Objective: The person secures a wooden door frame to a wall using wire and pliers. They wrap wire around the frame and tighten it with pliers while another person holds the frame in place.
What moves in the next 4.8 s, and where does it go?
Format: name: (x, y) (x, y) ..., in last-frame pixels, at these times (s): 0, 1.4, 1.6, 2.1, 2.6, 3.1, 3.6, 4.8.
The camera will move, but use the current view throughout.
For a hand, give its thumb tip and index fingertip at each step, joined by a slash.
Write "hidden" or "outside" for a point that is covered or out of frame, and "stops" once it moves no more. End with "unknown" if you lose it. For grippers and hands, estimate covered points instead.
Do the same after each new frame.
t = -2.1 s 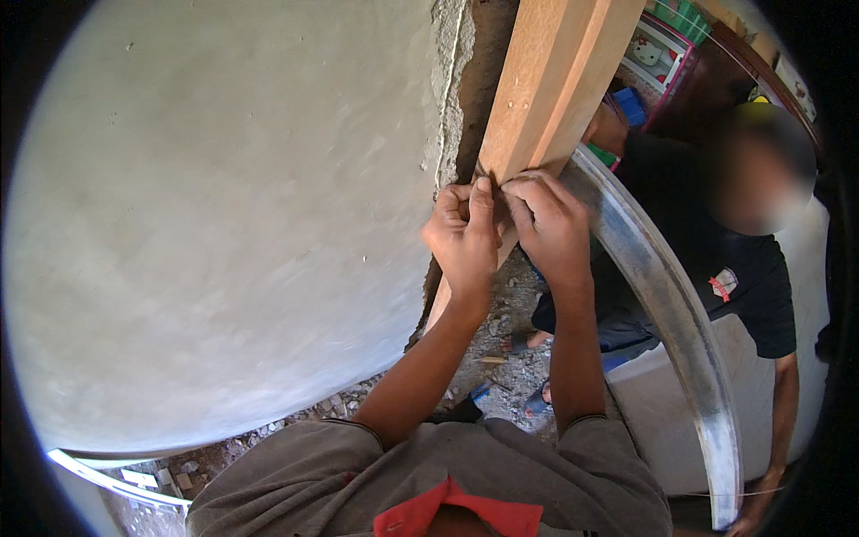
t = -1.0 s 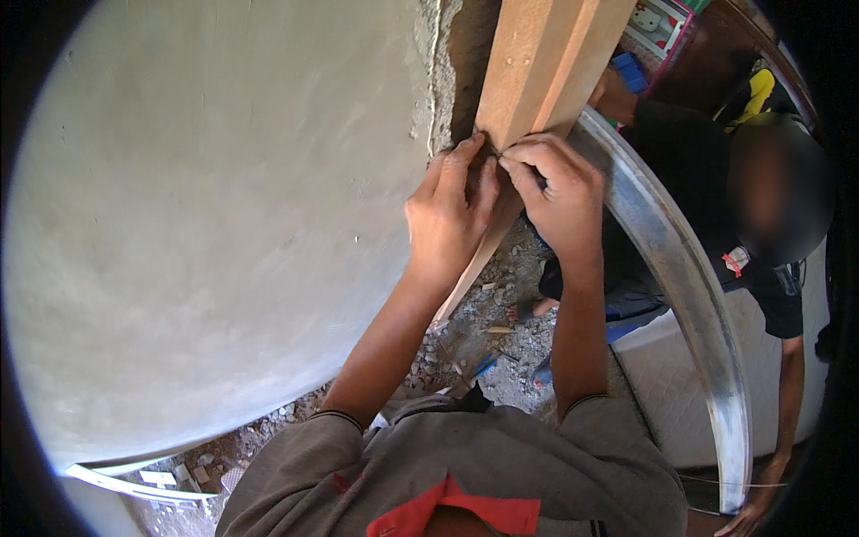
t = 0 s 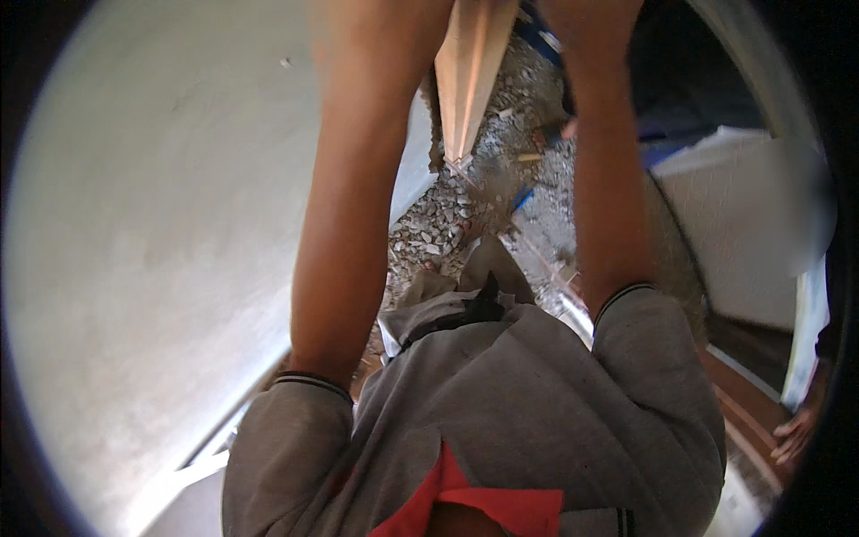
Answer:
blue-handled pliers: (519, 201) (519, 201) (520, 196) (525, 178) (477, 249) (434, 333) (509, 437) (389, 166)
left hand: outside (438, 360)/(431, 325) (437, 356)/(432, 322) (431, 351)/(424, 321) (443, 301)/(424, 257) (410, 252)/(425, 262) (524, 306)/(529, 289) outside
right hand: outside (508, 214)/(519, 209) (507, 217)/(518, 215) (531, 184)/(526, 189) (482, 257)/(494, 253) (417, 297)/(438, 264) (499, 369)/(501, 342) (482, 196)/(546, 81)

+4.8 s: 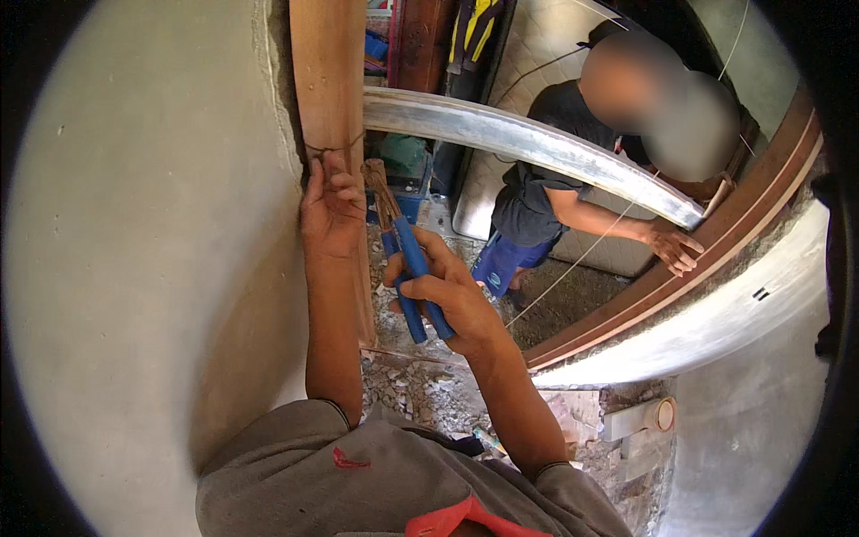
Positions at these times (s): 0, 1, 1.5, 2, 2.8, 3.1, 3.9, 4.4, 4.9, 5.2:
blue-handled pliers: (400, 242) (338, 230) (327, 229) (321, 228) (322, 224) (324, 227) (329, 230) (323, 235) (311, 233) (312, 241)
thin tie wire: (330, 149) (338, 148) (338, 148) (338, 148) (338, 148) (336, 148) (334, 148) (327, 154) (315, 157) (304, 164)
left hand: (318, 162)/(329, 151) (311, 245)/(329, 229) (295, 284)/(302, 267) (306, 332)/(332, 316) (331, 342)/(356, 344) (327, 342)/(355, 344) (357, 301)/(306, 284) (357, 302)/(304, 279) (269, 295)/(313, 322) (282, 314)/(318, 318)
right hand: (411, 285)/(406, 229) (395, 256)/(345, 211) (372, 244)/(340, 211) (357, 251)/(326, 218) (357, 242)/(331, 210) (342, 234)/(324, 214) (333, 241)/(328, 227) (343, 236)/(323, 238) (311, 227)/(311, 215) (305, 227)/(293, 235)

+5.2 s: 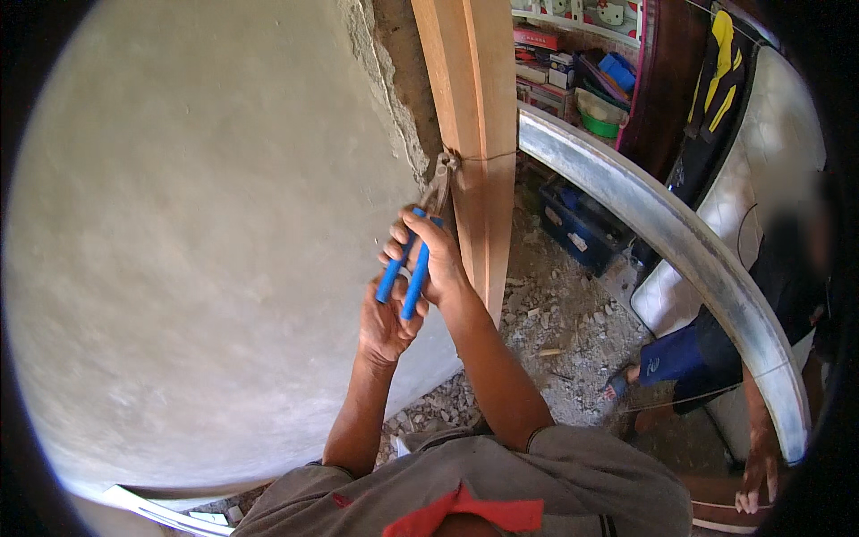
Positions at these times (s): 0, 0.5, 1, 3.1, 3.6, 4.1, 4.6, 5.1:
blue-handled pliers: (421, 228) (442, 228) (424, 229) hidden hidden hidden (407, 89) (364, 135)
left hand: (372, 269)/(393, 290) (417, 269)/(432, 271) (374, 257)/(412, 285) unknown
right hand: (408, 213)/(404, 215) (421, 216)/(443, 220) (411, 224)/(414, 217) (516, 398)/(514, 409) (513, 402)/(515, 412) (484, 385)/(485, 390) (449, 319)/(459, 325) (360, 172)/(389, 118)

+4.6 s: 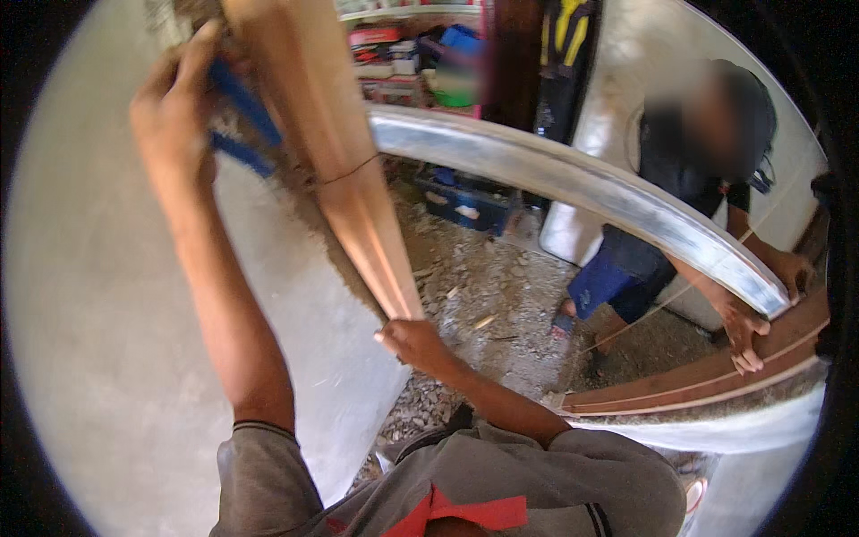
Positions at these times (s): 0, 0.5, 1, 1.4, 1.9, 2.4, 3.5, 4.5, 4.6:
blue-handled pliers: (251, 134) (221, 198) (241, 278) (252, 297) (227, 251) (233, 261) (244, 203) (250, 217) (251, 224)
left hand: (204, 42)/(212, 43) (127, 176)/(165, 164) (235, 332)/(189, 293) (222, 316)/(237, 300) (166, 248)/(184, 249) (259, 301)/(189, 253) (223, 269)/(181, 192) (244, 282)/(186, 214) (250, 285)/(186, 221)
right hand: (375, 338)/(387, 339) (232, 235)/(240, 172) (240, 286)/(248, 262) (275, 328)/(278, 286) (250, 254)/(209, 225) (252, 265)/(214, 243) (348, 335)/(346, 313) (345, 246)/(384, 180) (346, 246)/(385, 180)

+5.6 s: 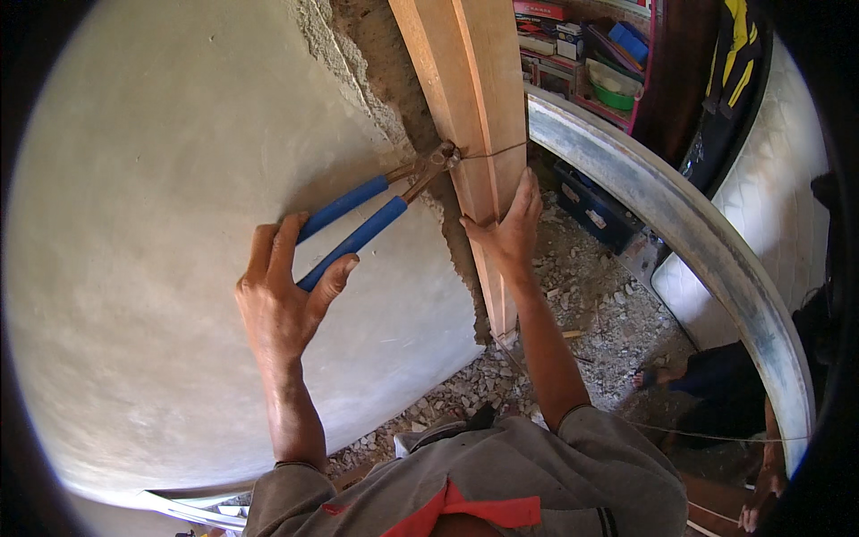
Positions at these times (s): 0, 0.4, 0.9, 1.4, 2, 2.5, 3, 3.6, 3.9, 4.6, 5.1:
blue-handled pliers: (376, 208) (379, 212) (379, 217) (379, 221) (516, 400) (491, 522) outside outside outside (509, 486) (484, 474)
left hand: (364, 261)/(303, 220) (364, 260)/(314, 241) (353, 253)/(320, 248) (355, 262)/(323, 243) (444, 254)/(452, 244) (454, 126)/(459, 132) (428, 87)/(441, 104) (450, 70)/(458, 83) (426, 73)/(420, 77) (521, 440)/(531, 420) (481, 481)/(490, 475)
right hand: (468, 221)/(529, 168) (467, 221)/(529, 170) (466, 220)/(528, 168) (386, 222)/(390, 215) (503, 390)/(522, 378) (481, 513)/(489, 520) (425, 533)/(418, 533) outside outside (504, 483)/(500, 481) (402, 495)/(396, 501)

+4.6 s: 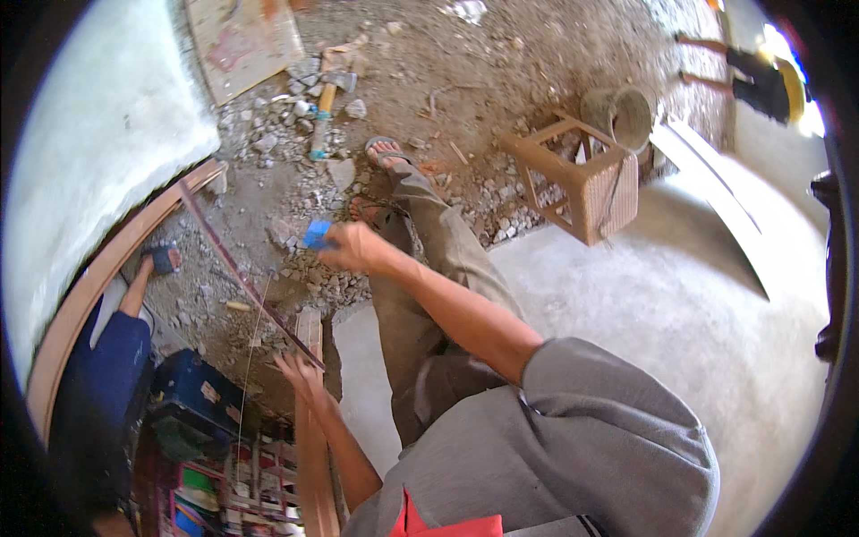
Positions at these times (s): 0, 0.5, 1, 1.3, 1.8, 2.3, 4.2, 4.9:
blue-handled pliers: (317, 236) (358, 243) (339, 244) (353, 272) (425, 253) (413, 255) (413, 255) hidden
bundle of dark wire pieces: (615, 192) (615, 192) (617, 191) (633, 202) (551, 145) hidden hidden hidden
small white cigarette: hidden hidden hidden hidden hidden (386, 265) (461, 407) hidden
left hand: (292, 364)/(280, 357) (364, 244)/(350, 237) (348, 250)/(345, 247) (365, 272)/(361, 273) (431, 256)/(418, 257) (374, 242)/(376, 250) (414, 446)/(394, 414) unknown
right hand: (325, 253)/(332, 243) (497, 221)/(511, 209) (611, 210)/(614, 213) (631, 207)/(628, 212) (552, 160)/(551, 154) (626, 165)/(631, 171) (472, 447)/(451, 429) (743, 312)/(732, 299)

